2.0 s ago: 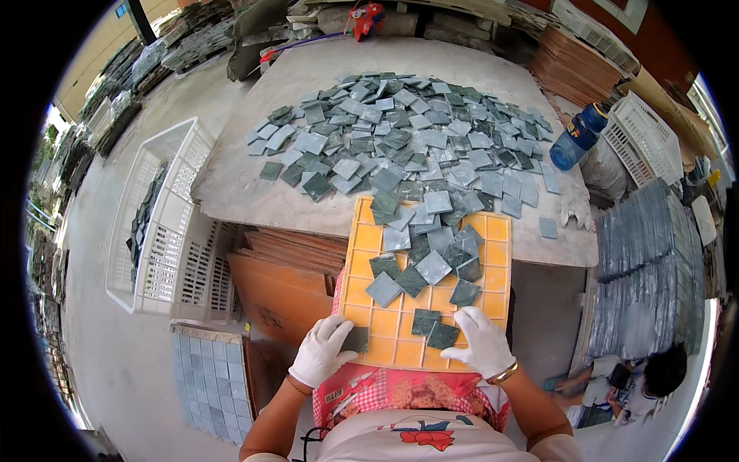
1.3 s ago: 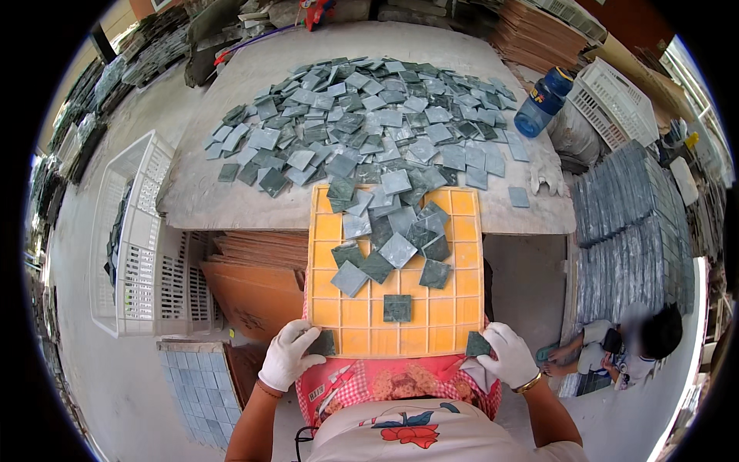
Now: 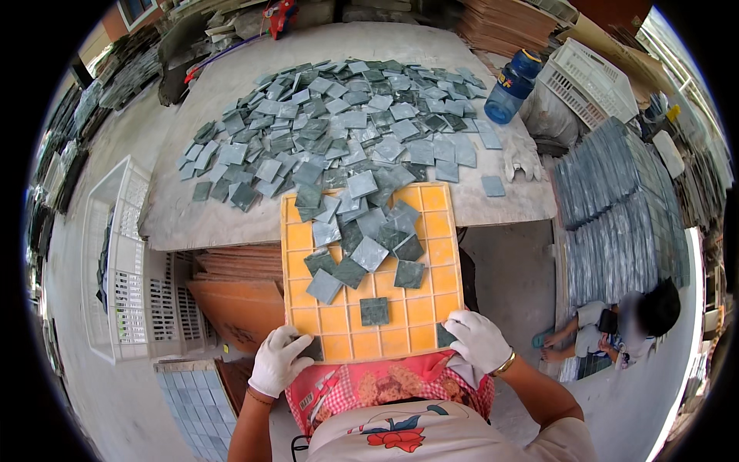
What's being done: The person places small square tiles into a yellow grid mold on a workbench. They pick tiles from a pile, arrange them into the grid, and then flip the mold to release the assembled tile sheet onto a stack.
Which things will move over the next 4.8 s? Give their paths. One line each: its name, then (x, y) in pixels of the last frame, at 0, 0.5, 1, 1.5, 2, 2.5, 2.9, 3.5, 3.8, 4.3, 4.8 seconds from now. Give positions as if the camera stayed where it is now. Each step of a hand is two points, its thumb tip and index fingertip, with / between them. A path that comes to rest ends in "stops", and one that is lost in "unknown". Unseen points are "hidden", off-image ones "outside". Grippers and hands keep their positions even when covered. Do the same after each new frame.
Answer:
dark green square tile: (374, 311) (375, 311) (326, 348) (339, 347) stops
dark green square tile: (409, 275) (407, 273) (432, 337) (421, 339) stops
dark green square tile: (350, 273) (350, 273) (350, 273) (350, 273) (349, 270) (368, 344) stops
dark green square tile: (409, 248) (409, 248) (409, 248) (409, 248) (413, 267) (394, 341) stops
gray-green square tile: (324, 286) (324, 286) (324, 286) (324, 286) (324, 286) (324, 286) (324, 286) (349, 311) (359, 316) stops
gray-green square tile: (369, 254) (369, 254) (369, 254) (369, 254) (369, 254) (369, 254) (369, 254) (403, 313) (394, 312) stops
left hand: (309, 364)/(309, 340) (374, 332)/(373, 298) (327, 366)/(324, 338) (341, 363)/(339, 339) (362, 287)/(345, 258) (362, 363)/(362, 336) (363, 349)/(361, 324) (349, 318)/(349, 300) (356, 317)/(356, 300) (362, 323)/(360, 297) (379, 277)/(372, 246)
right hand: (454, 343)/(448, 326) (411, 289)/(412, 257) (439, 351)/(437, 327) (423, 349)/(420, 326) (408, 286)/(420, 255) (405, 354)/(399, 330) (389, 334)/(395, 306) (408, 301)/(403, 290) (401, 309)/(399, 294) (400, 301)/(399, 277) (415, 282)/(419, 254)

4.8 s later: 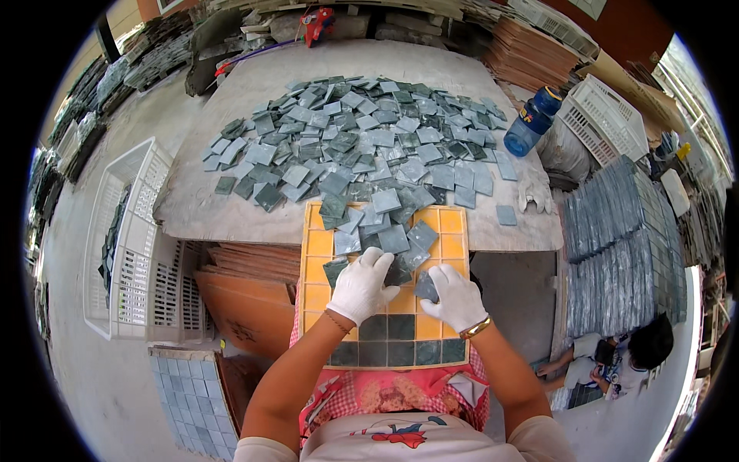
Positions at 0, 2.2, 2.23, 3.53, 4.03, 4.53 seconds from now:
dark green square tile: (396, 271) (347, 326) stops
gray-green square tile: (426, 286) (428, 326) stops
gray-green square tile: (415, 255) (444, 292) (450, 301) (451, 327) stops
dark green square tile: (336, 271) (336, 271) (336, 271) (318, 327) (283, 312) hidden
left hand: (391, 290)/(389, 260) (347, 342)/(347, 316) (347, 343)/(348, 317) (318, 342)/(316, 312) (286, 323)/(274, 299) (297, 265)/(292, 246)
right hand: (425, 298)/(431, 272) (447, 309)/(452, 282) (451, 315)/(456, 288) (435, 316)/(437, 293) (411, 306)/(410, 286) (401, 262)/(401, 236)

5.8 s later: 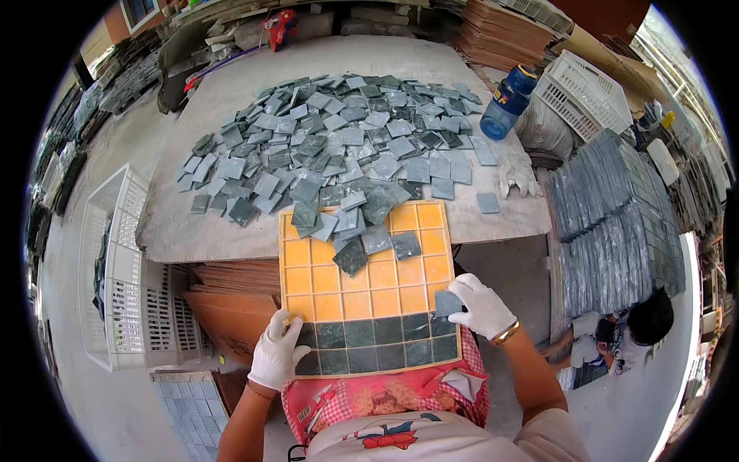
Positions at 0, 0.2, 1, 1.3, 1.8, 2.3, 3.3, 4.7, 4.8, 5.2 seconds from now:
dark green square tile: (351, 258) (351, 258) (351, 258) (353, 257) (366, 298) (386, 302) stops
dark green square tile: (405, 245) (405, 245) (405, 245) (405, 245) (410, 277) (412, 300) stops
gray-green square tile: (376, 239) (376, 239) (376, 239) (376, 239) (376, 239) (376, 239) (392, 241) (358, 306) stops
gray-green square tile: hidden hidden hidden hidden hidden (350, 224) (350, 223) (335, 309) stops
gray-green square tile: hidden hidden hidden hidden (349, 244) (349, 244) (349, 244) (349, 244) (343, 243) (342, 262)
left hand: (305, 351)/(300, 319) (305, 352)/(303, 321) (356, 285)/(331, 247) (358, 282)/(340, 249) (364, 321)/(362, 285) (380, 323)/(381, 293) (358, 255)/(340, 227) (331, 322)/(333, 302) (333, 318)/(334, 299) (308, 244)/(302, 204)
right hand: (452, 320)/(453, 289) (452, 311)/(453, 283) (449, 289)/(447, 277) (440, 300)/(436, 282) (417, 295)/(414, 265) (418, 316)/(416, 295) (402, 246)/(405, 233) (361, 283)/(364, 256) (348, 264)/(357, 232) (345, 275)/(346, 241)

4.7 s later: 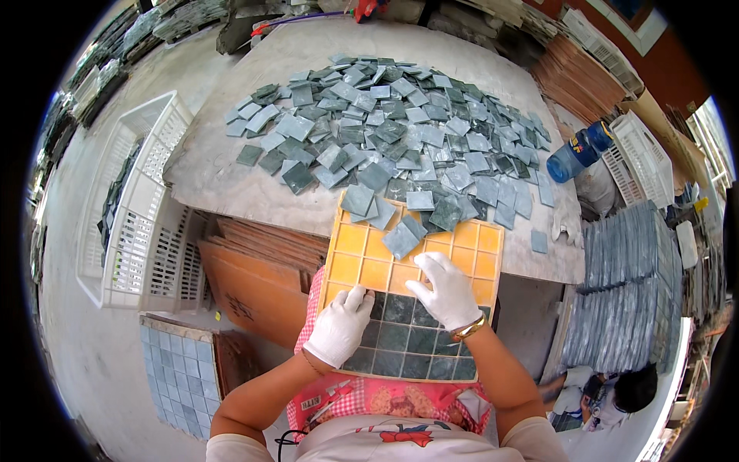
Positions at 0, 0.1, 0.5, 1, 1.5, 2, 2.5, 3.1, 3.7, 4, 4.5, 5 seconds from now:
gray-green square tile: (401, 240) (399, 241) (392, 259) (350, 287) (344, 289) (340, 300) stops
dark green square tile: (358, 200) (358, 200) (360, 202) (337, 224) (294, 273) (327, 259) (350, 267) stops
gray-green square tile: hidden hidden (407, 232) (407, 232) (407, 232) (407, 232) (406, 233) (380, 264) (373, 274) stops
dark green square tile: hidden hidden hidden (365, 207) (365, 207) (365, 207) (365, 207) (365, 207) (366, 206) (351, 202) (349, 239) (355, 240)
gray-green square tile: (380, 214) (380, 214) (380, 214) (380, 214) (380, 214) (380, 214) (380, 214) (380, 214) (380, 214) (380, 212) (383, 237) (380, 246)
left hand: (361, 315)/(369, 296) (366, 313)/(373, 295) (358, 230)/(366, 188) (346, 245)/(340, 203) (315, 297)/(298, 259) (338, 283)/(330, 243) (344, 280)/(352, 253) (330, 279)/(333, 258) (366, 231)/(361, 198) (356, 224)/(353, 188) (345, 257)/(353, 223) (352, 253)/(356, 225)
right hand: (407, 285)/(417, 259) (398, 263)/(417, 234) (390, 273)/(402, 240) (354, 305)/(355, 270) (356, 290)/(351, 274) (355, 315)/(350, 289) (404, 255)/(410, 237) (393, 263)/(391, 249) (381, 293)/(380, 269) (379, 228)/(391, 201) (393, 230)/(389, 219) (406, 235)/(416, 206)

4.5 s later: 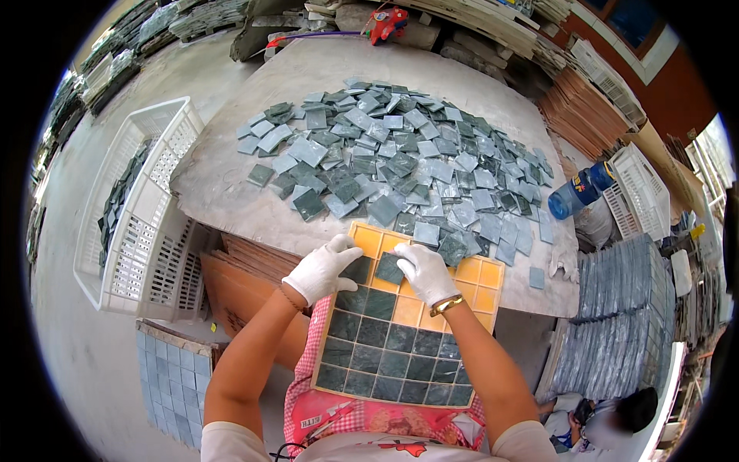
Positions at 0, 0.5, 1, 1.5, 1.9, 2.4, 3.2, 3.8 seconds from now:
dark green square tile: hidden hidden (420, 229) (356, 243) (369, 246) (368, 241) (366, 238) (363, 236)
gray-green square tile: hidden hidden (464, 256) (397, 247) (394, 249) (391, 254) (391, 245) hidden
left hand: (351, 284)/(361, 252) (358, 281)/(363, 254) (415, 231)/(417, 223) (349, 245)/(357, 230) (363, 264)/(369, 234) (367, 256)/(375, 224) (379, 250)/(385, 221) (429, 268)/(427, 224)
right hand: (399, 262)/(395, 250) (411, 267)/(422, 239) (461, 257)/(458, 256) (400, 244)/(401, 228) (397, 252)/(397, 233) (391, 271)/(395, 254) (396, 266)/(396, 254) (455, 250)/(456, 223)

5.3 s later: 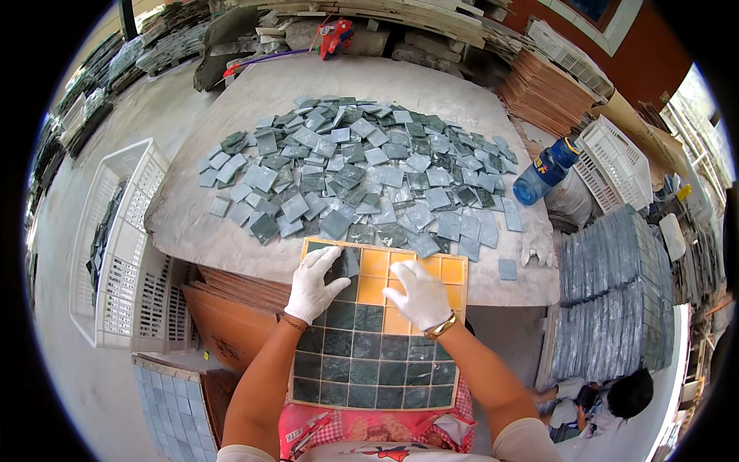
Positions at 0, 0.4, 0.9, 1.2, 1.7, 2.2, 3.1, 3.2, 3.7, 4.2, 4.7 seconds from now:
dark green square tile: (348, 262) (349, 261) (349, 262) (364, 261) hidden hidden (368, 262) (368, 262) hidden hidden hidden
gray-green square tile: (424, 245) (425, 251) (372, 291) (373, 291) (373, 291) (373, 291) (373, 291) (373, 291) (373, 291) (373, 291) hidden
gray-green square tile: hidden hidden hidden hidden hidden (399, 230) (389, 320) stops
gray-green square tile: hidden hidden hidden hidden hidden hidden hidden hidden (403, 202) (392, 272) (395, 286)
dark green square tile: hidden hidden hidden hidden hidden hidden hidden hidden (452, 228) (422, 283) (423, 296)
left hand: (345, 282)/(338, 249) (347, 281)/(340, 247) (347, 281)/(339, 247) (362, 278)/(364, 246) (381, 271)/(384, 239) (393, 292)/(398, 266) (368, 317)/(371, 285) (371, 310)/(374, 278) (416, 227)/(412, 213) (394, 260)/(397, 256) (390, 294)/(399, 271)
right hand: (386, 291)/(397, 267) (435, 241)/(431, 239) (378, 295)/(379, 281) (389, 299)/(388, 279) (441, 264)/(443, 258) (391, 231)/(407, 222) (416, 289)/(417, 275) (425, 273)/(428, 258) (463, 227)/(458, 218) (432, 275)/(424, 269) (431, 292)/(427, 281)

